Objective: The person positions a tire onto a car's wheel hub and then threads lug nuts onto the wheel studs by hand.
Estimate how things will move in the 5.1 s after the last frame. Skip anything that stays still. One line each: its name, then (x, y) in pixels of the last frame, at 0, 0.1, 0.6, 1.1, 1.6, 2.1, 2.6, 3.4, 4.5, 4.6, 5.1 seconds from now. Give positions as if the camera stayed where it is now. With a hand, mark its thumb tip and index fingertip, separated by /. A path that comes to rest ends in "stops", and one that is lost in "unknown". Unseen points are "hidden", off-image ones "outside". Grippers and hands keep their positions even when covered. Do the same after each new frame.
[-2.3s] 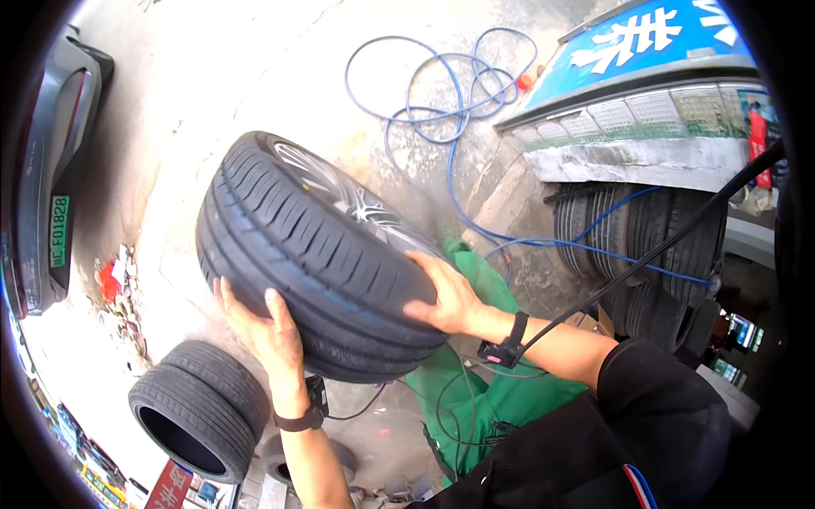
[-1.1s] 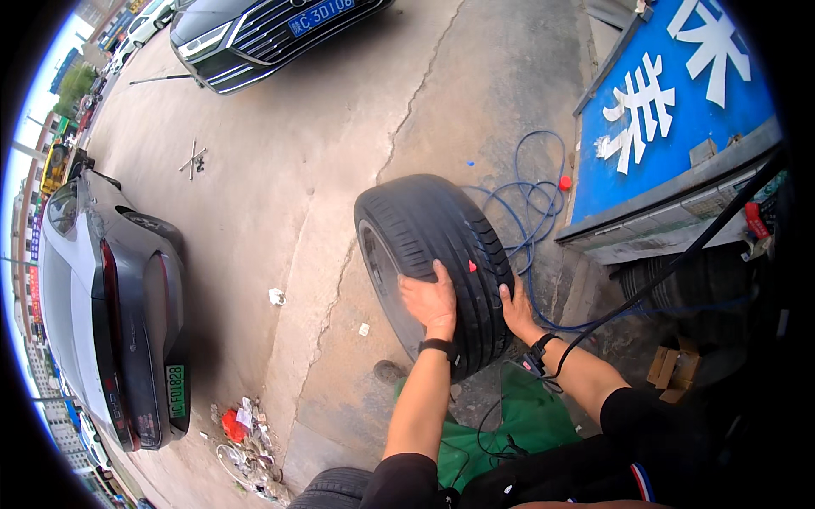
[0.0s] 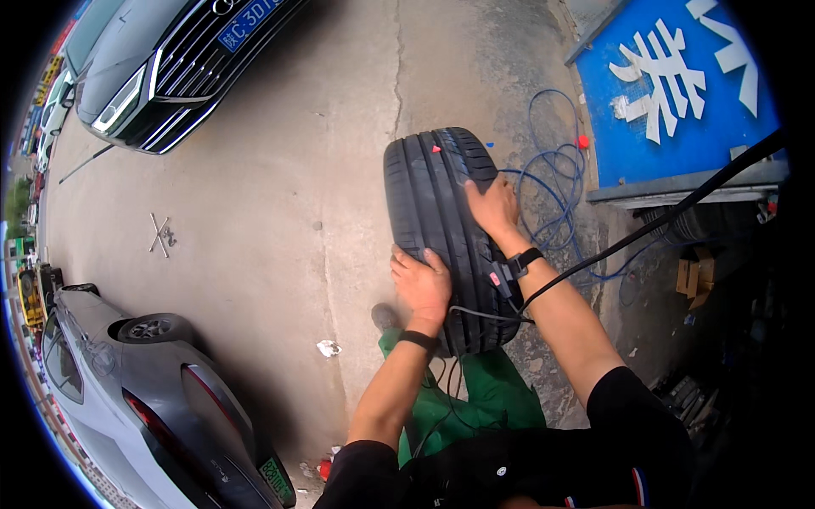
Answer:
black tire on silver Audi alloy wheel: (452, 235) (456, 229) (436, 210) (392, 214) (368, 211) (428, 187) (304, 178) (196, 181) (143, 148) (139, 144) (128, 127)
left hand: (428, 252)/(392, 246) (437, 230)/(399, 227) (419, 277)/(409, 268) (417, 295)/(411, 289) (374, 254)/(390, 250) (405, 226)/(420, 234) (314, 191)/(324, 211) (194, 183)/(189, 207) (133, 154)/(142, 164) (129, 149)/(138, 155) (120, 140)/(128, 146)
right hand: (471, 184)/(503, 177) (496, 182)/(518, 181) (500, 188)/(515, 201) (423, 172)/(449, 169) (383, 150)/(410, 138) (451, 104)/(469, 114) (318, 117)/(337, 110) (193, 135)/(213, 123) (152, 124)/(165, 117) (150, 124)/(162, 114) (132, 112)/(141, 107)

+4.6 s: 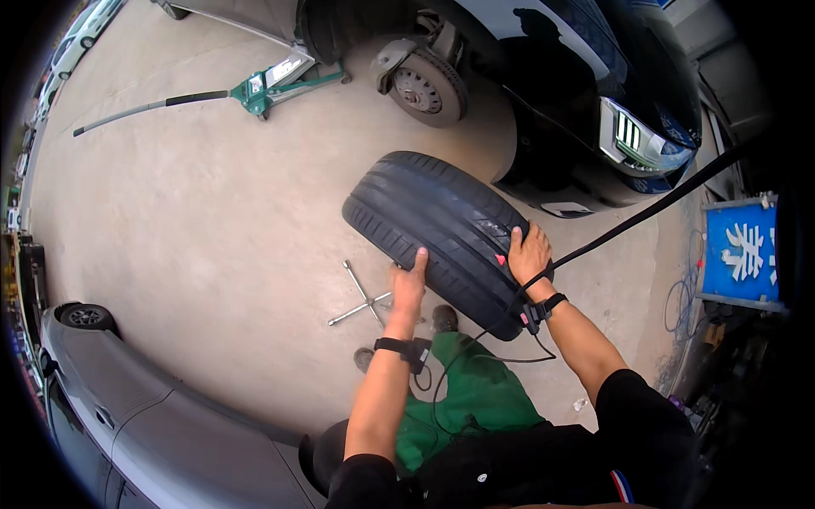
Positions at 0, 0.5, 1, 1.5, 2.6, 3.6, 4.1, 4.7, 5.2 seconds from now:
black tire on silver Audi alloy wheel: (437, 242) (349, 177) (311, 168) (302, 159) (318, 219) (282, 190) (297, 191) (327, 199) (311, 186)
left hand: (421, 247)/(407, 255) (329, 200)/(327, 211) (264, 158)/(275, 184) (260, 144)/(262, 171) (332, 191)/(338, 162) (233, 176)/(246, 164) (245, 208)/(249, 186) (297, 201)/(317, 183) (300, 155)/(318, 158)
right hand: (515, 230)/(533, 220) (421, 164)/(434, 163) (337, 134)/(355, 145) (329, 130)/(348, 149) (302, 275)/(309, 280) (287, 175)/(308, 165) (321, 170)/(335, 158) (400, 242)/(414, 238) (326, 251)/(340, 251)

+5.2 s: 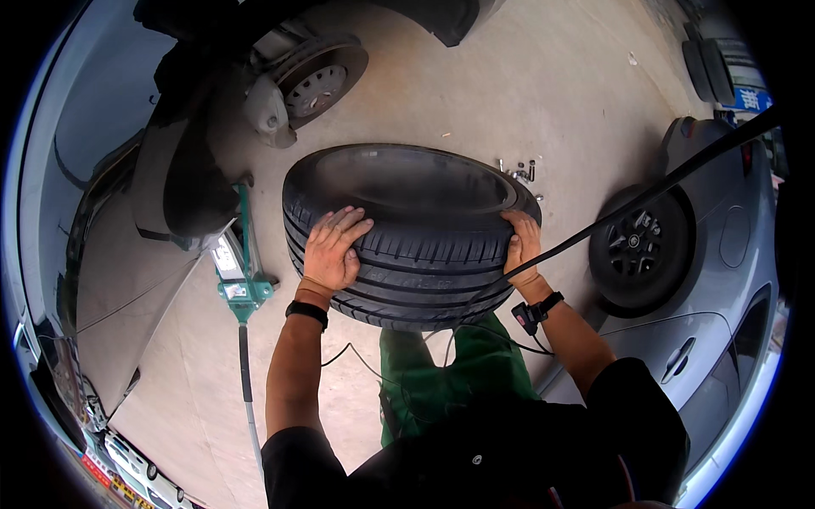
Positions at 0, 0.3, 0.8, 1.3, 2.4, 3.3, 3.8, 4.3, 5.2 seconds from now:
black tire on silver Audi alloy wheel: (410, 237) (373, 243) (369, 207) (398, 167) (338, 183) (348, 154) (359, 148) (350, 122) (316, 137)
left hand: (354, 249)/(364, 218) (290, 275)/(286, 248) (341, 292)/(318, 272) (407, 229)/(378, 200) (271, 252)/(252, 229) (266, 175)/(238, 158) (286, 171)/(254, 145) (283, 164)/(247, 140) (262, 251)/(255, 238)
right hand: (514, 231)/(507, 213) (428, 247)/(433, 220) (400, 139)/(385, 133) (477, 72)/(461, 70) (352, 103)/(347, 96) (348, 86)/(350, 45) (421, 114)/(418, 110) (395, 131)/(407, 132) (379, 148)/(375, 137)

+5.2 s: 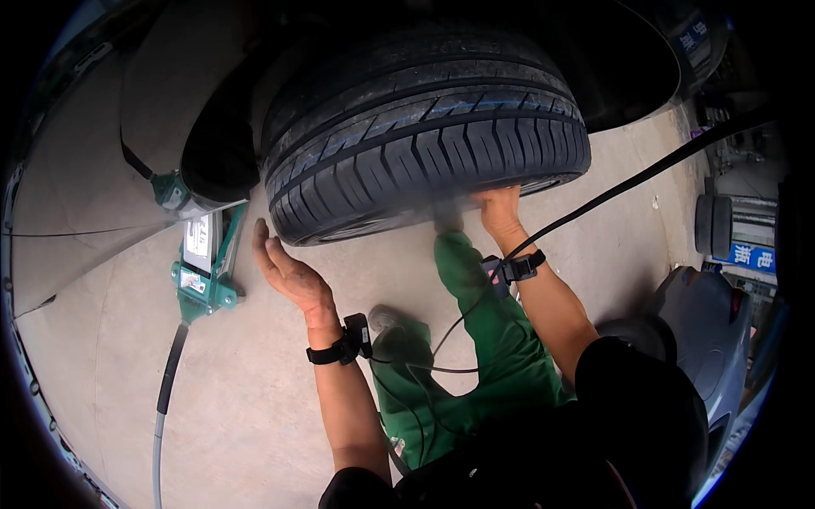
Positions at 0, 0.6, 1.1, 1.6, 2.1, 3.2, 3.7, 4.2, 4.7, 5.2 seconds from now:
black tire on silver Audi alloy wheel: (423, 140) (413, 149) (415, 158) (411, 158) (410, 151) (421, 146) stops
left hand: (276, 240)/(271, 220) (332, 225)/(337, 211) (331, 224)/(335, 209) (329, 226)/(334, 212) (328, 225)/(333, 211) (308, 206)/(312, 189) (314, 202)/(319, 185) (320, 200)/(326, 182) (322, 198)/(328, 180) (331, 192)/(338, 175)
right hand: (468, 192)/(473, 179) (481, 190)/(479, 170) (471, 160)/(463, 156) (468, 149)/(466, 136) (470, 147)/(466, 140) (480, 176)/(479, 171) (485, 201)/(485, 189) (485, 204)/(487, 192) (491, 212)/(498, 201) (459, 230)/(467, 217)

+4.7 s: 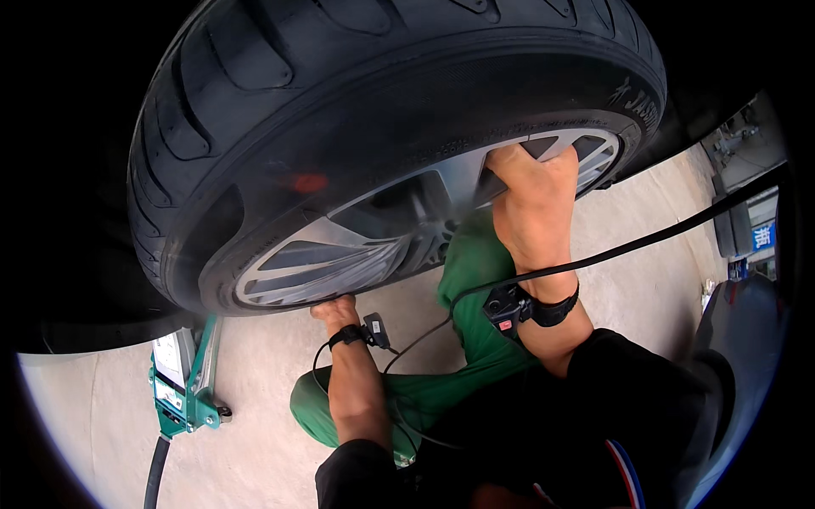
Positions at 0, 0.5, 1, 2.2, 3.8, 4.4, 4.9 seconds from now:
black tire on silver Audi alloy wheel: (397, 172) (396, 172) (413, 180) (412, 184) (323, 157) (354, 163) (373, 184)
left hand: (310, 290)/(316, 270) (321, 284)/(327, 264) (314, 287)/(318, 271) (344, 297)/(339, 294) (337, 300)/(308, 294) (330, 303)/(304, 294) (348, 300)/(323, 285)
right hand: (484, 137)/(485, 115) (438, 157)/(444, 133) (524, 124)/(520, 112) (657, 56)/(635, 33) unknown

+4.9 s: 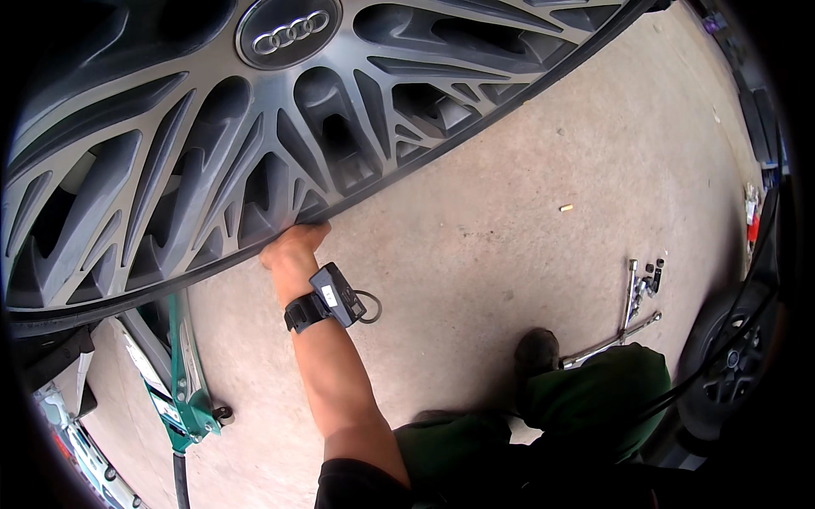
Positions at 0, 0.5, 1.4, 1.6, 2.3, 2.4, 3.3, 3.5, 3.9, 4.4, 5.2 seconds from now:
black tire on silver Audi alloy wheel: (288, 41) (282, 49) (289, 46) (296, 45) (230, 60) (226, 63) (256, 61) (258, 59) (247, 64) (253, 72) (268, 52)
left hand: (325, 221)/(292, 210) (333, 220)/(302, 207) (335, 218)/(316, 229) (336, 217)/(315, 225) (297, 212)/(290, 210) (252, 213)/(276, 200) (257, 157)/(283, 197) (249, 85)/(281, 139) (227, 90)/(270, 125) (218, 79)/(255, 85) (250, 70)/(304, 97)

